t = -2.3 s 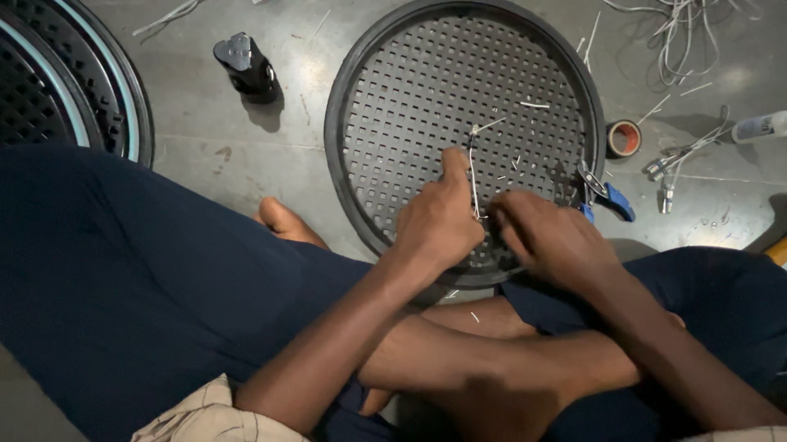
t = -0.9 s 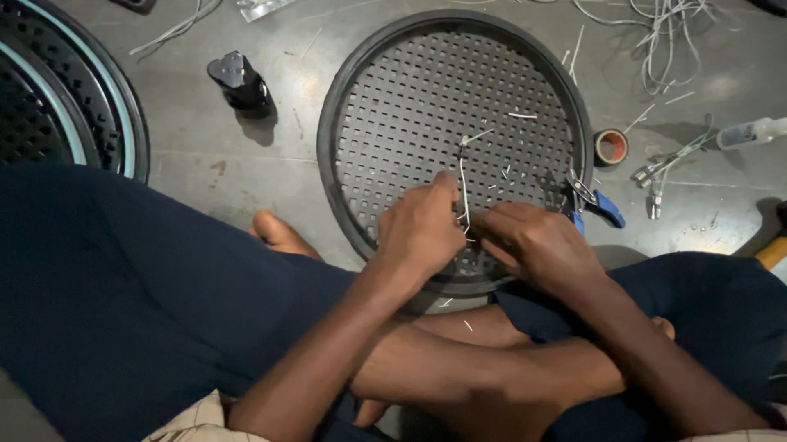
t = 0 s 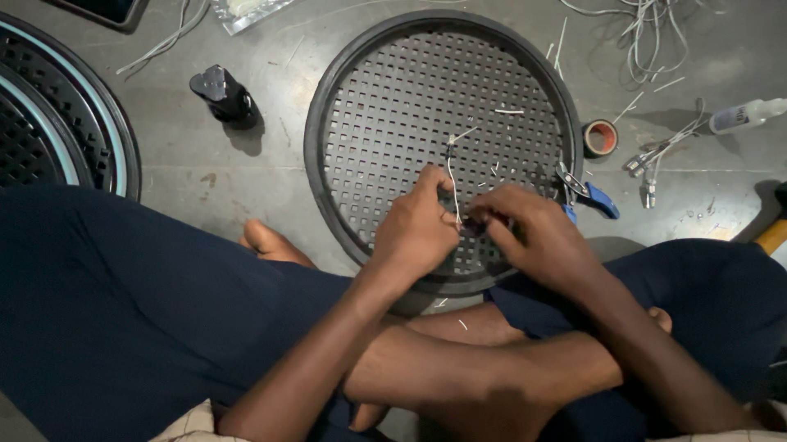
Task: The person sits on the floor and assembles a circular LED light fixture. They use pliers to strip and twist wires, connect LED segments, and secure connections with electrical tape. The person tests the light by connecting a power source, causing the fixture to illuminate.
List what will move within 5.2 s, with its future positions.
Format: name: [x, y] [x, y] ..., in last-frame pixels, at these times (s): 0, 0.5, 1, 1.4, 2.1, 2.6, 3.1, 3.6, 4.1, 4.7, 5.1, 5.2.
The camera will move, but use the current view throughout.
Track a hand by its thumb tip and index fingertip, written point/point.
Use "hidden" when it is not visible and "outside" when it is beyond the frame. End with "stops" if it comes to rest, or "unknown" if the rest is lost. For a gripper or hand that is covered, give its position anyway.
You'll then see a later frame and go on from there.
left hand: [452, 222]/[444, 189] [443, 218]/[452, 200] [441, 221]/[445, 198] [455, 219]/[440, 200] [461, 223]/[449, 182] [466, 221]/[457, 196] [460, 219]/[448, 214] [457, 219]/[449, 207] stops
right hand: [488, 225]/[474, 206] [457, 257]/[472, 231] [463, 254]/[457, 232] [463, 229]/[461, 221] [464, 221]/[459, 223] [467, 222]/[463, 222] [467, 220]/[462, 221] [464, 221]/[459, 225] [464, 221]/[459, 222] [460, 219]/[457, 213] stops

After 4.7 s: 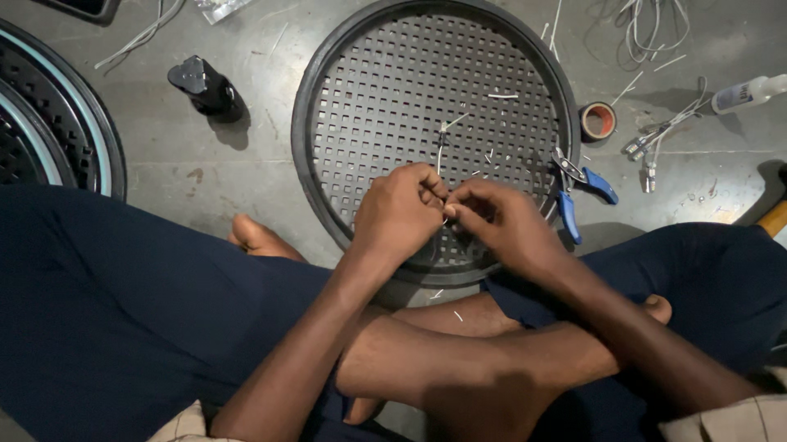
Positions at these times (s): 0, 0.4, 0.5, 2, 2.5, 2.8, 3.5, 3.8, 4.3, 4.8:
left hand: [448, 206]/[437, 198] [446, 206]/[438, 198] [444, 208]/[439, 200] [440, 209]/[431, 176] [435, 206]/[425, 170] stops
right hand: [450, 212]/[447, 206] [452, 208]/[448, 211] [451, 208]/[446, 211] [446, 211]/[445, 208] [457, 201]/[454, 202] [461, 216]/[449, 206] [453, 219]/[444, 209] [448, 216]/[444, 212] [454, 205]/[455, 224] [469, 219]/[458, 190]

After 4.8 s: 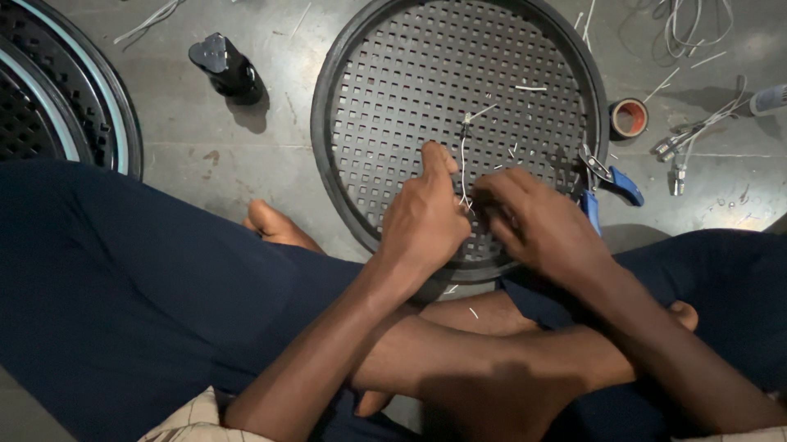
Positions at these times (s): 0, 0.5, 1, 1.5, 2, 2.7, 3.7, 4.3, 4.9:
left hand: [453, 200]/[441, 163] [449, 207]/[442, 164] [451, 203]/[440, 164] [463, 207]/[442, 167] [464, 211]/[443, 168] [473, 208]/[444, 164] [479, 214]/[449, 165] [472, 214]/[445, 164] [470, 211]/[444, 164]
right hand: [489, 218]/[479, 188] [478, 224]/[476, 201] [482, 225]/[477, 187] [479, 219]/[482, 182] [475, 219]/[481, 178] [479, 218]/[481, 184] [485, 208]/[478, 213] stops

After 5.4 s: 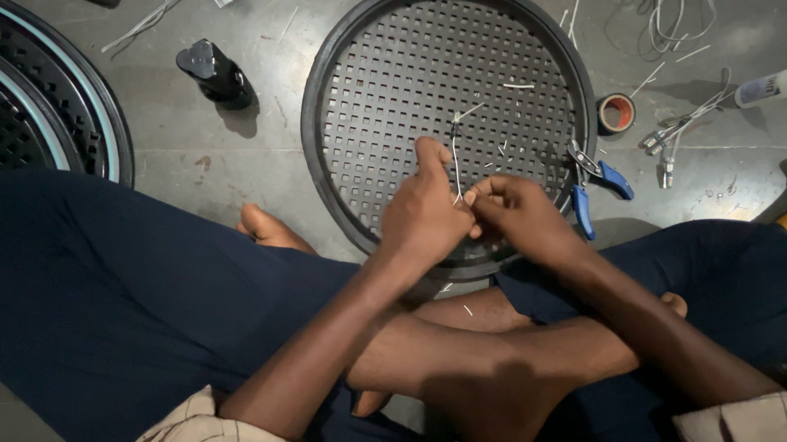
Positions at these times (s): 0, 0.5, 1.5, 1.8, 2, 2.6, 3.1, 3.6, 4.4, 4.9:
white LED lead wire: [457, 179] [459, 178] [458, 181] [458, 181] [459, 182] [460, 184] [461, 187] [459, 189] [465, 195] [463, 186]
left hand: [473, 201]/[438, 158] [451, 197]/[435, 153] [455, 205]/[435, 157] [468, 198]/[432, 159] [451, 206]/[434, 157] [457, 201]/[433, 156] [467, 206]/[433, 158] [464, 207]/[434, 162] [460, 205]/[432, 160] [461, 208]/[414, 145]
right hand: [471, 200]/[465, 208] [483, 222]/[468, 194] [468, 205]/[470, 221] [477, 206]/[480, 215] [484, 227]/[475, 193] [480, 209]/[489, 212] [474, 212]/[479, 212] [471, 217]/[472, 206] [483, 222]/[491, 207] [477, 223]/[478, 215]

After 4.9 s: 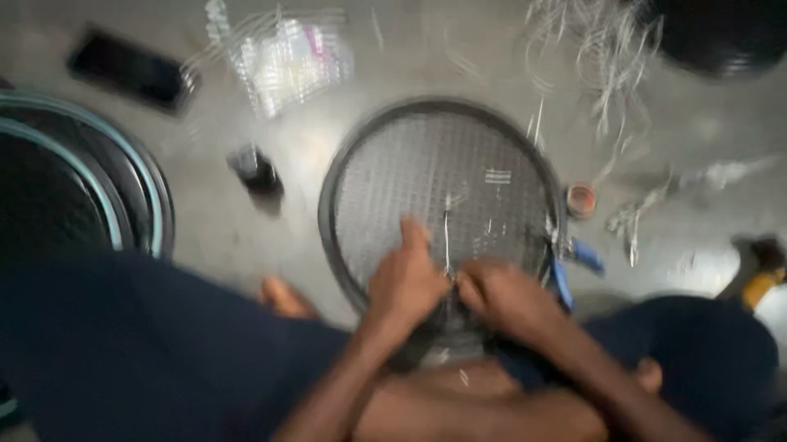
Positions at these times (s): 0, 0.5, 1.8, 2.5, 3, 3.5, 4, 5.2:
black battery pack: [256, 174] [256, 174] [461, 248] [460, 294] [447, 284] [439, 279] [438, 282] [434, 275]
white LED lead wire: [448, 252] [436, 259] [436, 259] [436, 259] [433, 252] [433, 250] [431, 249] [427, 241]
left hand: [446, 271]/[406, 218] [418, 231]/[411, 224] [482, 261]/[452, 218] [415, 267]/[407, 259] [426, 264]/[425, 266] [415, 270]/[425, 269] [411, 275]/[424, 273] [443, 274]/[422, 274]
right hand: [461, 284]/[463, 277] [466, 263]/[464, 256] [467, 279]/[471, 219] [448, 314]/[467, 276] [435, 304]/[458, 270] [427, 298]/[449, 269] [424, 301]/[452, 274] [437, 301]/[446, 280]

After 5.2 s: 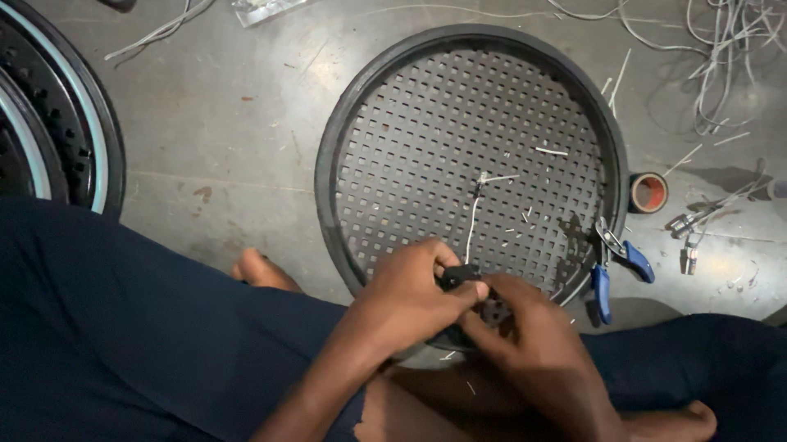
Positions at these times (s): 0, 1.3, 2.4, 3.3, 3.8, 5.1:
black battery pack: [473, 295] [445, 324] [441, 322] [460, 314] [460, 311] [427, 313]
white LED lead wire: [470, 246] [469, 271] [477, 270] [490, 262] [498, 255] [453, 250]
left hand: [484, 291]/[452, 280] [459, 299]/[452, 292] [470, 306]/[439, 293] [482, 294]/[460, 281] [484, 294]/[461, 277] [455, 298]/[431, 276]
right hand: [466, 316]/[478, 284] [486, 304]/[482, 290] [488, 305]/[481, 286] [509, 320]/[480, 283] [516, 313]/[493, 275] [461, 298]/[446, 278]

